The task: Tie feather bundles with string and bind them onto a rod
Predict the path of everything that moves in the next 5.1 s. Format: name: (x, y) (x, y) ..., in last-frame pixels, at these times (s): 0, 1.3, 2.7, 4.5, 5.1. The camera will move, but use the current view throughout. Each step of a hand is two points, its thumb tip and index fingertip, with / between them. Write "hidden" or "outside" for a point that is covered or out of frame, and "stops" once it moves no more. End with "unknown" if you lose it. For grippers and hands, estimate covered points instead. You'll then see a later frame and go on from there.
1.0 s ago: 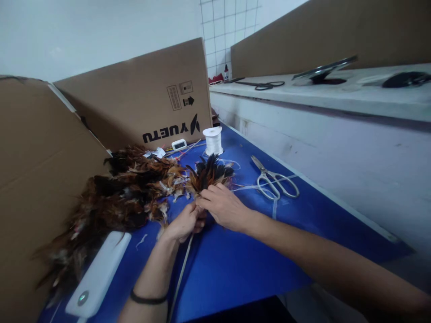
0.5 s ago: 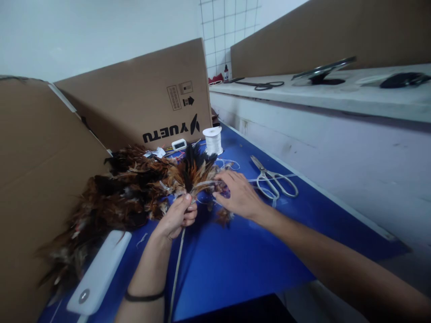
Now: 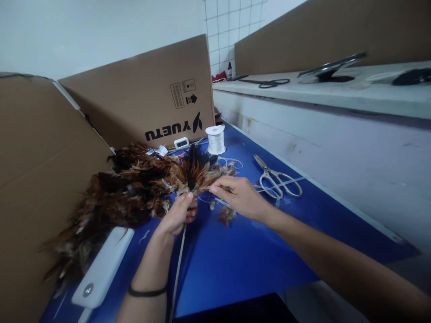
thin rod with bound feathers: (193, 182) (197, 183) (210, 187) (223, 191) (221, 189)
white binding string: (207, 189) (213, 197) (224, 206) (237, 212) (234, 216)
left hand: (195, 193)/(191, 203) (199, 194)/(194, 205) (211, 201)/(205, 213) (221, 207)/(218, 223) (220, 203)/(217, 212)
right hand: (214, 188)/(213, 195) (220, 196)/(221, 201) (228, 211)/(228, 217) (240, 215)/(244, 220) (243, 223)/(249, 235)

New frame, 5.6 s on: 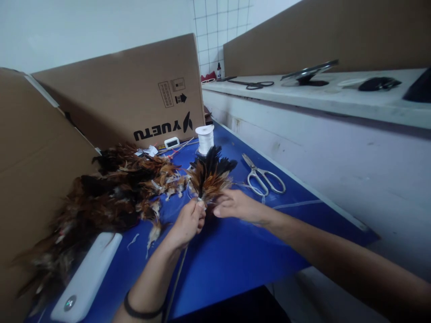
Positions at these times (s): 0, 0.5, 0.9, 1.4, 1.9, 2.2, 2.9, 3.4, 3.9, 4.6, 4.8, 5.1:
thin rod with bound feathers: (205, 187) (203, 184) (201, 183) (202, 182) (203, 182) (201, 183) (200, 181) (201, 181) (195, 181) (175, 179) (176, 180) (179, 180)
white binding string: (214, 206) (204, 200) (198, 196) (202, 194) (204, 195) (203, 197) (201, 196) (202, 195) (202, 194) (200, 191) stops
left hand: (205, 201)/(203, 210) (201, 200)/(201, 206) (200, 203)/(203, 203) (198, 200)/(202, 199) (196, 196)/(198, 191) (200, 196)/(208, 201) (200, 197)/(202, 203) (201, 195)/(201, 202) (194, 193)/(190, 203) (179, 189)/(176, 197) (179, 189)/(179, 195) (184, 191)/(180, 200)
right hand: (217, 215)/(211, 203) (207, 202)/(206, 209) (199, 195)/(210, 206) (201, 195)/(208, 207) (203, 193)/(210, 201) (203, 195)/(205, 205) (201, 194)/(204, 203) (202, 194)/(210, 200) (205, 196)/(206, 200) (218, 201)/(209, 204) (217, 211)/(213, 214) (206, 211)/(205, 212)

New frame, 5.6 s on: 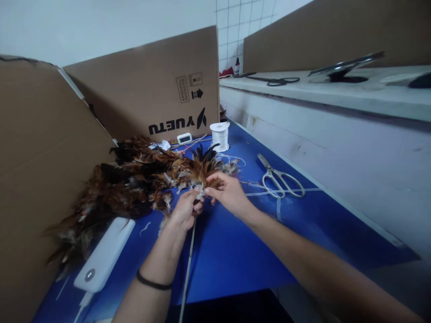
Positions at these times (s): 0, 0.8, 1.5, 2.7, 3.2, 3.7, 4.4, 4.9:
thin rod with bound feathers: (201, 177) (206, 178) (179, 170) (177, 170) (196, 176) (205, 170) (204, 176) (204, 175)
left hand: (202, 188)/(202, 196) (207, 191)/(206, 198) (181, 184)/(176, 187) (180, 184)/(174, 188) (199, 187)/(195, 196) (204, 190)/(200, 195) stops
right hand: (206, 190)/(208, 183) (210, 192)/(205, 184) (206, 211)/(199, 212) (203, 219)/(200, 219) (204, 190)/(196, 195) (200, 191)/(196, 197) (207, 191)/(203, 194) (207, 192)/(201, 193)

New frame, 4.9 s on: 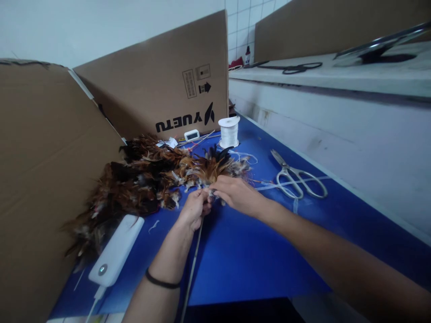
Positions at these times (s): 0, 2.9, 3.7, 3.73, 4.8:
thin rod with bound feathers: (212, 174) (218, 168) (227, 169) (227, 168) (223, 178)
left hand: (212, 187)/(209, 197) (213, 190)/(212, 197) (225, 197)/(221, 204) (225, 197)/(222, 205) (219, 196)/(220, 201)
right hand: (216, 192)/(209, 193) (146, 161)/(148, 156) (196, 183)/(189, 182) (197, 185)/(190, 185) (180, 203)/(182, 203)

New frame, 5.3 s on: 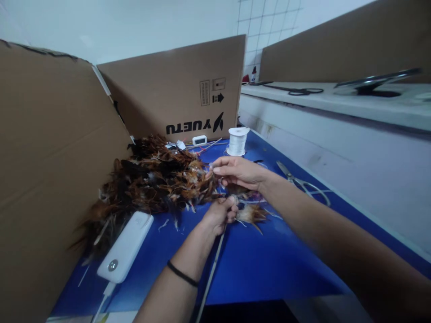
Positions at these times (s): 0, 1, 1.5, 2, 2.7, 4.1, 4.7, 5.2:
thin rod with bound feathers: (241, 191) (239, 181) (240, 181) (241, 182) (243, 181) (241, 183) (242, 180) hidden
brown feather bundle: (211, 183) (240, 182) (242, 184) (242, 186) (246, 192) (240, 184) hidden hidden
right hand: (215, 173)/(212, 170) (242, 198)/(244, 199) (238, 200)/(240, 201) (238, 202)/(237, 202) (244, 202)/(239, 202) (248, 190)/(246, 182) (208, 190)/(203, 194) (187, 187)/(188, 187)

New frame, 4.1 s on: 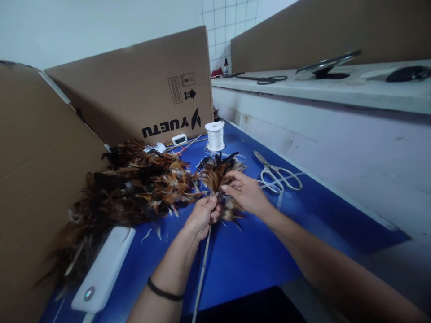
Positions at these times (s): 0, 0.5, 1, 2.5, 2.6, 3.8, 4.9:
thin rod with bound feathers: (217, 181) (218, 178) hidden (216, 176) (214, 173) (217, 180) (218, 180)
dark brown and black feather bundle: hidden hidden (160, 189) (159, 197) (153, 196) (221, 174) (229, 179)
right hand: (224, 187)/(222, 179) (185, 194)/(181, 199) (167, 192)/(167, 192) (170, 200)/(173, 199) (167, 198)/(167, 191) (223, 190)/(227, 191) (224, 189)/(225, 190)

